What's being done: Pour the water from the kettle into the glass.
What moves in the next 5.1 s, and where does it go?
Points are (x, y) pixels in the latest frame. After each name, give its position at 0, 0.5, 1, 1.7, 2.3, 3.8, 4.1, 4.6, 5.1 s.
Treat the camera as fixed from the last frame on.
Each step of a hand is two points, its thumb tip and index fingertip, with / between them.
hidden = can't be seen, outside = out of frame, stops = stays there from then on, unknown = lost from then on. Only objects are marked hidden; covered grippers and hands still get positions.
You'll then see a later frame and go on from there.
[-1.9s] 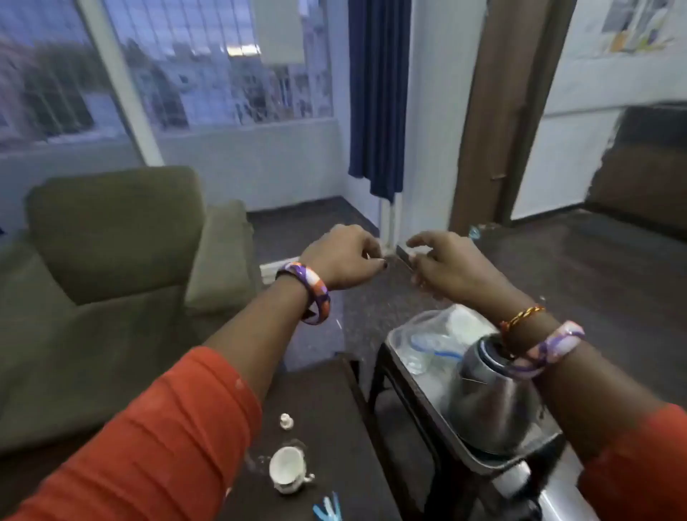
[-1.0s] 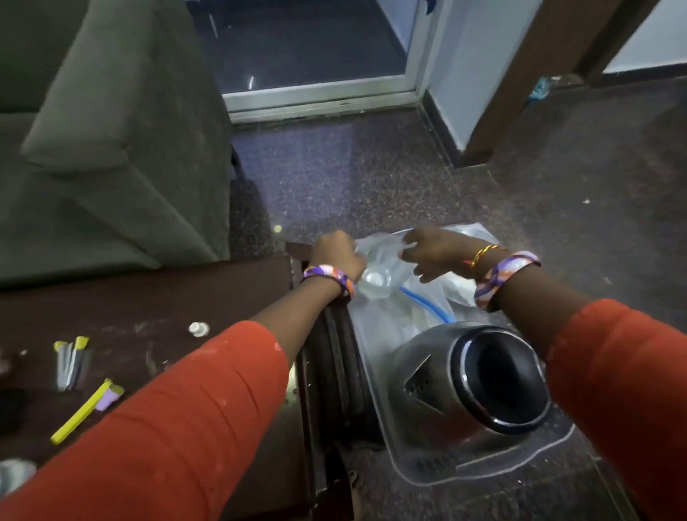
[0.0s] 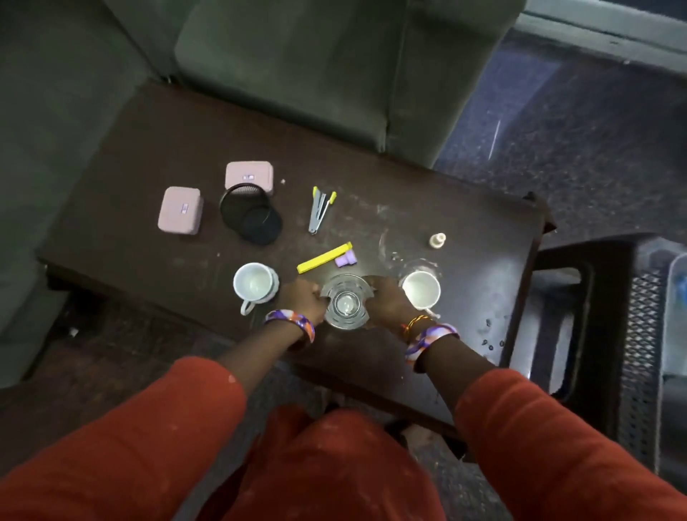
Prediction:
steel electric kettle: outside outside outside outside outside (432, 356) (420, 357) (407, 360) (413, 362)
left hand: (332, 298)/(323, 311) (330, 298)/(326, 288) outside outside outside (345, 316)/(339, 291) (340, 318)/(337, 290) (339, 312)/(336, 283) (341, 311)/(340, 281)
right hand: (366, 305)/(351, 288) (370, 310)/(365, 299) outside outside outside (421, 326)/(468, 333) (390, 320)/(431, 313) (372, 310)/(408, 315) (373, 309)/(405, 307)

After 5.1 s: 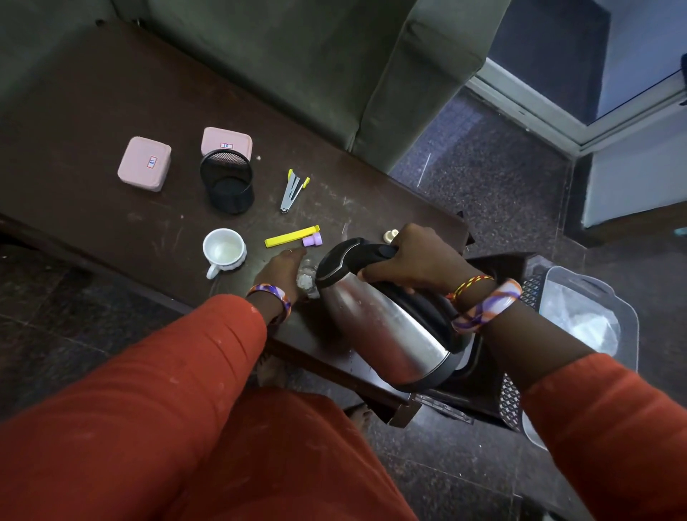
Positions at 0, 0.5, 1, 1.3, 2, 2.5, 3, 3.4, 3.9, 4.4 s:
steel electric kettle: (384, 316) (386, 316) (389, 315) (389, 315) (389, 319) (393, 320) (402, 317) (513, 340) (590, 377) (552, 377)
left hand: (310, 282)/(310, 257) (309, 283)/(309, 255) (309, 289)/(309, 257) (307, 286)/(309, 258) (309, 286)/(308, 256) (312, 285)/(312, 261) (333, 286)/(362, 274) (509, 318)/(537, 317) (639, 396)/(639, 381) (598, 397)/(601, 385)
right hand: (361, 269)/(384, 271) (359, 266)/(384, 267) (361, 265)/(386, 268) (361, 265)/(382, 267) (361, 268)/(386, 271) (378, 276)/(410, 288) (471, 333)/(483, 333) outside outside outside/(685, 440)

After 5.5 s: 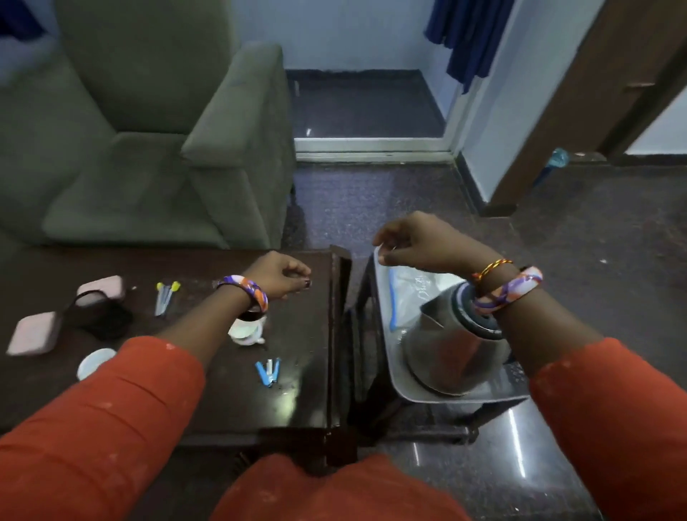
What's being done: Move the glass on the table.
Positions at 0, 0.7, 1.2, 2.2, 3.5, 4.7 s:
clear drinking glass: (183, 353) (183, 353) (172, 346) (122, 302) (133, 298) (102, 292)
grey and yellow stapler: (165, 298) (165, 298) (165, 298) (165, 298) (148, 277) (135, 268)
left hand: (306, 281)/(308, 274) (129, 346)/(129, 352) (144, 354)/(159, 357) (100, 311)/(120, 316) (124, 315)/(129, 322) (141, 299)/(145, 310)
right hand: (381, 258)/(374, 246) (189, 337)/(186, 342) (194, 337)/(191, 341) (149, 290)/(150, 295) (164, 304)/(154, 303) (154, 311)/(146, 317)

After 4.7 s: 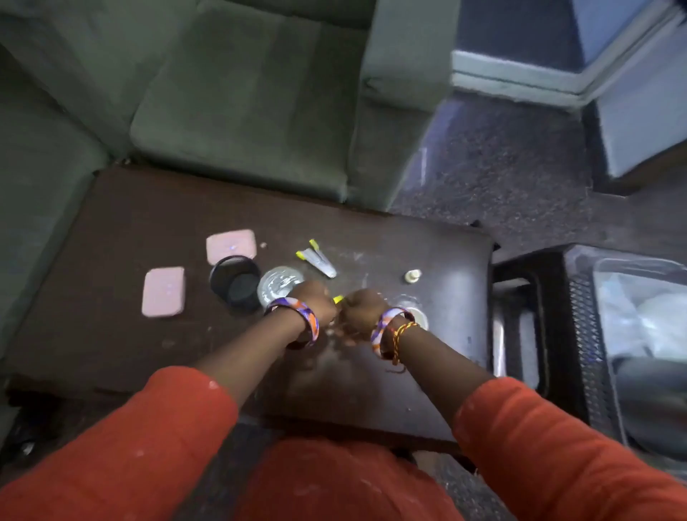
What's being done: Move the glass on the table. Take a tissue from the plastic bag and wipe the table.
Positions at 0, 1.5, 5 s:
clear zip bag with blue seal: (644, 317) (644, 317) (48, 351)
white tissue: (666, 322) (666, 322) (192, 336)
left hand: (331, 305)/(332, 316) (638, 316)/(659, 312) outside
right hand: (340, 318)/(333, 325) outside (221, 351)/(212, 310)

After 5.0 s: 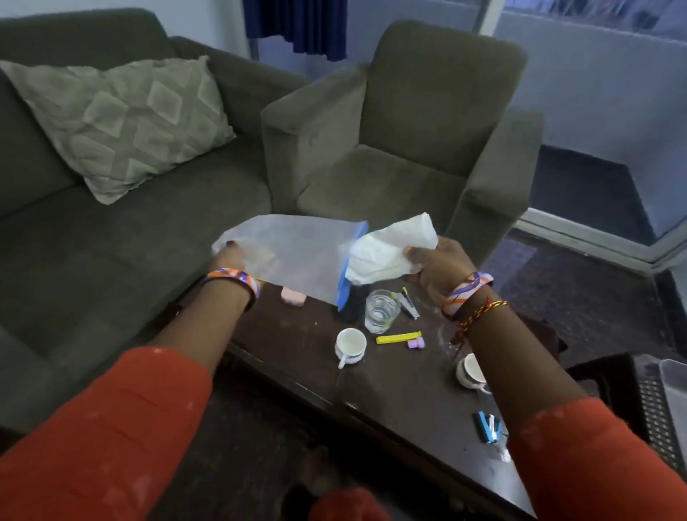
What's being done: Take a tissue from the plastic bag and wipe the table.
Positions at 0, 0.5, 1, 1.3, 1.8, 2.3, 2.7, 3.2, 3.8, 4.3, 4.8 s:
clear zip bag with blue seal: (295, 254) (278, 263) (294, 252) (299, 241) (295, 187) (254, 205) (304, 188) (360, 247) (501, 362) (424, 398) (419, 400)
white tissue: (391, 249) (365, 272) (354, 280) (350, 282) (359, 283) stops
left hand: (245, 245)/(249, 252) (239, 240)/(233, 249) (255, 223)/(252, 235) (258, 216)/(262, 229) (189, 165)/(267, 187) (217, 157)/(219, 144) (249, 181)/(245, 156) (314, 221)/(323, 222) (447, 315)/(445, 302) (424, 407)/(429, 376) (416, 393)/(414, 372)
right hand: (406, 256)/(400, 244) (374, 273)/(374, 273) (369, 270)/(383, 266) (354, 262)/(358, 260) (312, 187)/(310, 180) (281, 176)/(275, 172) (331, 222)/(331, 201) (406, 226)/(407, 219) (520, 395)/(526, 388) (435, 411)/(459, 409) (420, 395)/(432, 383)

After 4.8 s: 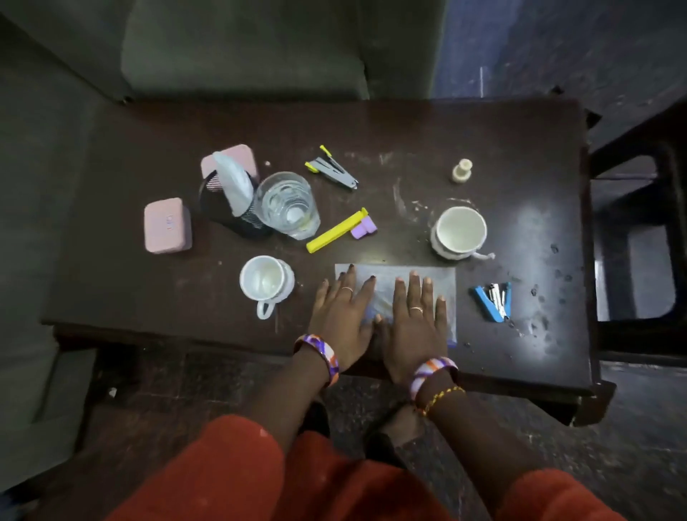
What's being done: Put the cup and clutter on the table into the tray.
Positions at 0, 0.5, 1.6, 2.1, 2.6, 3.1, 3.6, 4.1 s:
clear zip bag with blue seal: (393, 301) (404, 310) stops
white teacup: (459, 233) (458, 231) outside outside outside outside stops
white teacup: (266, 280) (278, 278) outside outside outside stops
small cream bottle: (462, 171) (462, 171) (462, 171) (462, 171) (462, 171) (462, 171) (464, 173) outside
small purple bottle: (363, 228) (363, 228) (363, 228) (363, 228) (363, 228) (363, 228) (468, 201) (639, 158)
left hand: (374, 313)/(370, 276) (279, 298)/(285, 251) outside outside outside (398, 219)/(392, 204) (357, 256)/(365, 246) (650, 156)/(652, 164)
right hand: (382, 312)/(401, 279) (442, 253)/(436, 190) outside outside outside (491, 229)/(492, 202) (472, 185)/(459, 164) outside

